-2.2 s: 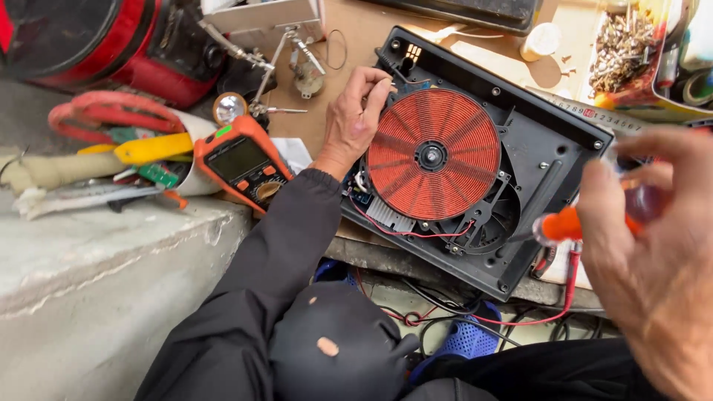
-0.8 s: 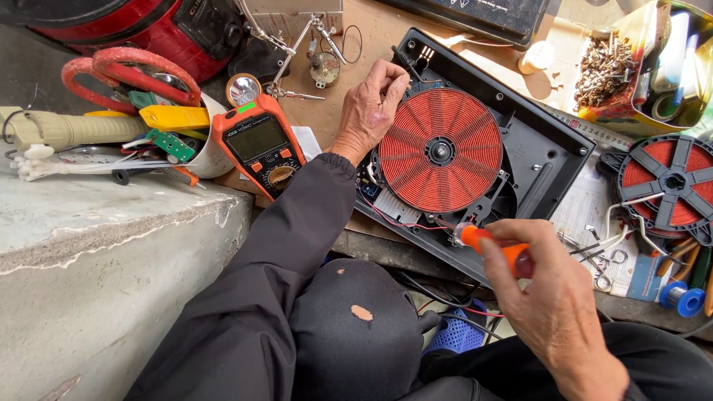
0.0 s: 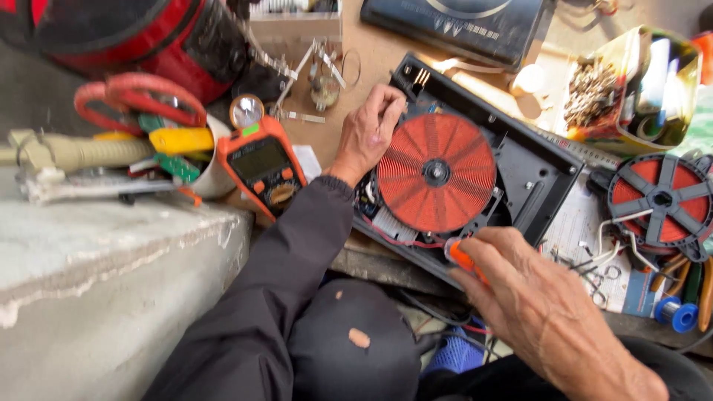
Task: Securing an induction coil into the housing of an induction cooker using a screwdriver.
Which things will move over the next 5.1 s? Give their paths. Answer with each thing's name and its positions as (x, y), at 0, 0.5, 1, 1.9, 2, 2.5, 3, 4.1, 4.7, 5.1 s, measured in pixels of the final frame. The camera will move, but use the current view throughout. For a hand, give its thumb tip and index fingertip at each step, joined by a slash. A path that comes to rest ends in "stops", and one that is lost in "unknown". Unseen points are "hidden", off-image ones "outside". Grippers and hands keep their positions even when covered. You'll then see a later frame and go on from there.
orange-handled screwdriver: (463, 256) (463, 256) hidden hidden hidden hidden (526, 133) (457, 104) (445, 80) (438, 84)
left hand: (399, 105)/(398, 105) (404, 106)/(405, 102) (403, 113)/(404, 106) (411, 113)/(415, 107) (412, 115)/(419, 103) (408, 114)/(415, 105) (400, 121)/(407, 111) (404, 122)/(411, 115) (398, 119)/(412, 115) (395, 122)/(409, 115)
right hand: (462, 283)/(464, 248) (445, 263)/(455, 228) (433, 269)/(445, 242) (447, 256)/(460, 232) (447, 256)/(462, 231) (452, 256)/(463, 224) (509, 143)/(538, 119) (447, 119)/(458, 101) (432, 76)/(452, 65) (425, 90)/(452, 81)

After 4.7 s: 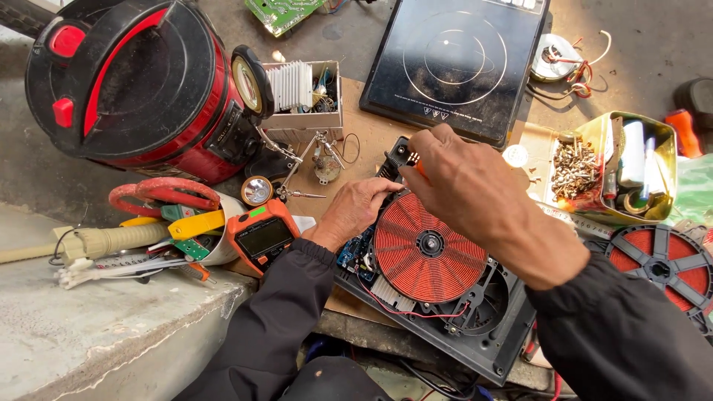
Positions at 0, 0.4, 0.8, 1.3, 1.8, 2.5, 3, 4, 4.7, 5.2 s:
orange-handled screwdriver: (420, 170) (413, 176) (425, 177) (419, 186) (411, 191) (407, 177) (405, 174) (405, 166) (414, 175) (414, 176)
left hand: (385, 194)/(399, 189) (384, 196)/(396, 189) (381, 192)/(398, 185) (364, 186)/(379, 174) (431, 206)/(413, 157) (423, 200)/(422, 173) (421, 193)/(415, 175) (417, 185)/(408, 174) (430, 173)/(421, 148) (421, 172)/(419, 144)
right hand: (408, 168)/(426, 158) (402, 181)/(425, 175) (403, 180)/(446, 184) (418, 193)/(425, 176) (404, 171)/(445, 185) (410, 188)/(436, 175) (395, 190)/(429, 170) (406, 170)/(425, 156) (592, 262)/(590, 254) (512, 243)/(515, 243)

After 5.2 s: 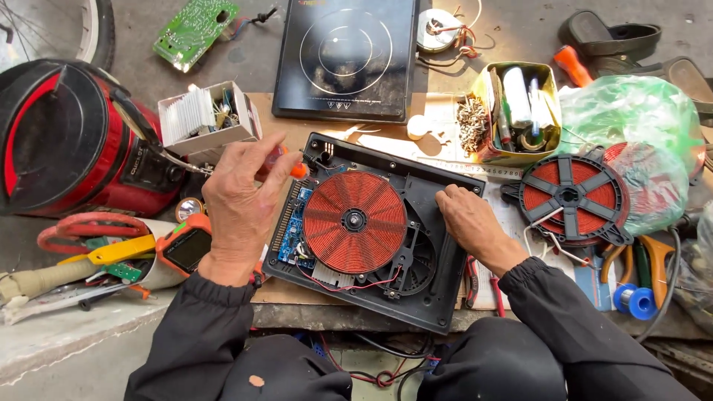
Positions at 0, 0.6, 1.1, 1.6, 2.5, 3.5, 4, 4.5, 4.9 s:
orange-handled screwdriver: (287, 165) (293, 169) (272, 135) (285, 149) (295, 148) (358, 111) (404, 147) stops
small metal screw: hidden (496, 187) (445, 186) (390, 185) (398, 185) (395, 163) hidden hidden hidden
left hand: (294, 160)/(281, 138) (310, 167)/(285, 137) (278, 134)/(257, 110) (268, 140)/(257, 116) (282, 144)/(271, 125) (388, 123)/(347, 66) (426, 153)/(416, 104) (423, 153)/(417, 111) (419, 158)/(411, 117)
right hand: (445, 208)/(447, 207) (508, 185)/(492, 172) (396, 185)/(390, 181) (390, 202)/(384, 162) (397, 202)/(387, 167) (401, 185)/(394, 167) (399, 191)/(402, 188) (402, 194)/(405, 193) (412, 186)/(406, 179)

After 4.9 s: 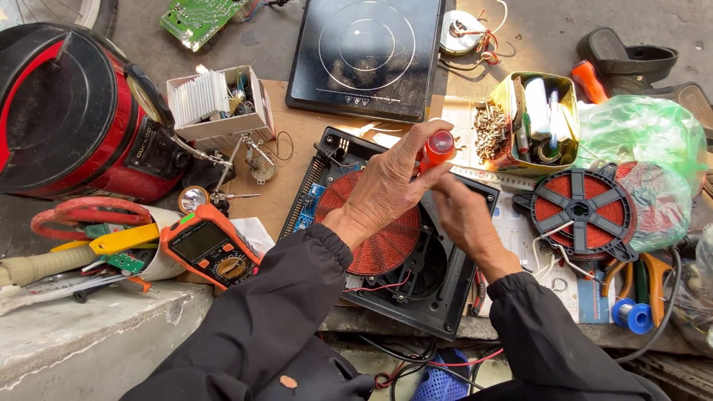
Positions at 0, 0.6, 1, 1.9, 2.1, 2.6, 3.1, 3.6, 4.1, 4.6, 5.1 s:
orange-handled screwdriver: (433, 158) (435, 155) (437, 174) (442, 182) (437, 182) (442, 182) (442, 174) (446, 176) (445, 182) stops
left hand: (451, 166)/(448, 123) (435, 183)/(437, 153) (438, 195)/(446, 173) (449, 199)/(446, 177) (455, 205)/(455, 169) (457, 200)/(456, 176) (452, 199)/(455, 177) (455, 198)/(453, 174) (347, 160)/(346, 146) (333, 183)/(340, 171) (333, 183)/(338, 172)
right hand: (429, 193)/(424, 185) (423, 165)/(439, 153) (435, 181)/(435, 163) (425, 193)/(424, 154) (439, 184)/(439, 171) (429, 190)/(437, 167) (442, 178)/(453, 158) (429, 171)/(472, 175) (436, 160)/(479, 175) (442, 166)/(488, 182) (444, 176)/(482, 182)

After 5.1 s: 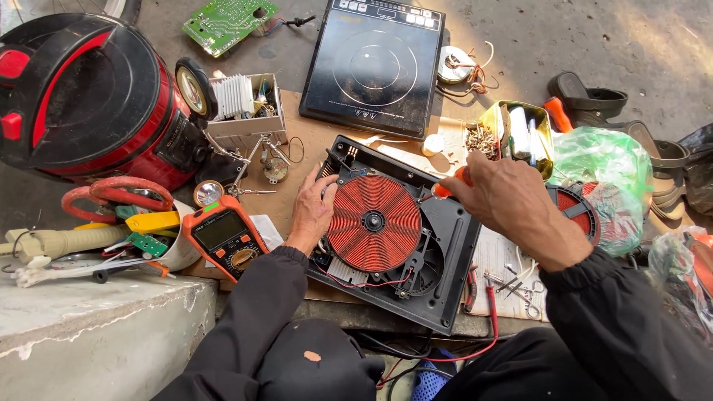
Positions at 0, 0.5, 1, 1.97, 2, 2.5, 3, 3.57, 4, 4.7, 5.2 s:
orange-handled screwdriver: (447, 187) (446, 187) (445, 186) (443, 188) (443, 188) (443, 187) (443, 185) (441, 185) (445, 185) (362, 164) (357, 167)
right hand: (445, 178)/(476, 186) (441, 179)/(468, 180) (436, 185)/(463, 183) (441, 189)/(455, 177) (442, 188)/(456, 178) (437, 189)/(451, 173) (429, 180)/(460, 181) (439, 187)/(454, 173) (431, 184)/(465, 185) (359, 161)/(363, 148) (358, 171)/(354, 165)

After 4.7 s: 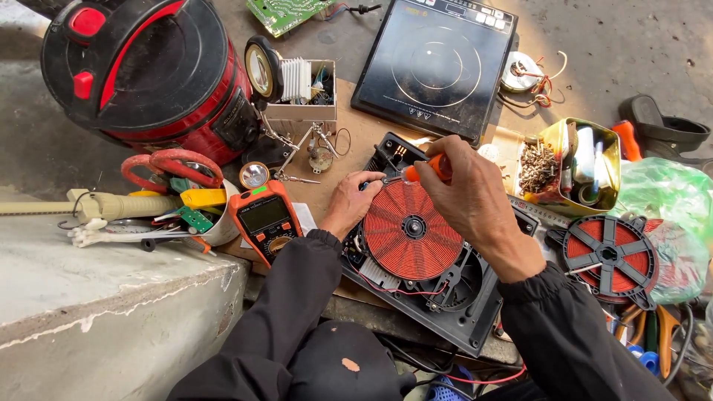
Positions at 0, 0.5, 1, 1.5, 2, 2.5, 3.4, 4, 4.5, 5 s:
orange-handled screwdriver: (423, 170) (415, 172) (403, 165) (443, 190) (500, 326) (485, 332) (456, 310) (451, 300) (437, 310) (439, 308)
left hand: (381, 184)/(384, 177) (380, 184)/(384, 178) (378, 185)/(381, 178) (371, 171)/(367, 155) (406, 262)/(405, 265) (412, 293)/(402, 270) (409, 282)/(405, 273) stops
right hand: (421, 166)/(426, 154) (417, 177)/(413, 169) (394, 169)/(418, 161) (430, 197)/(457, 177) (494, 334)/(504, 309) (479, 336)/(496, 318) (440, 312)/(473, 311) (441, 297)/(481, 295) (436, 320)/(457, 305) (436, 313)/(457, 298)

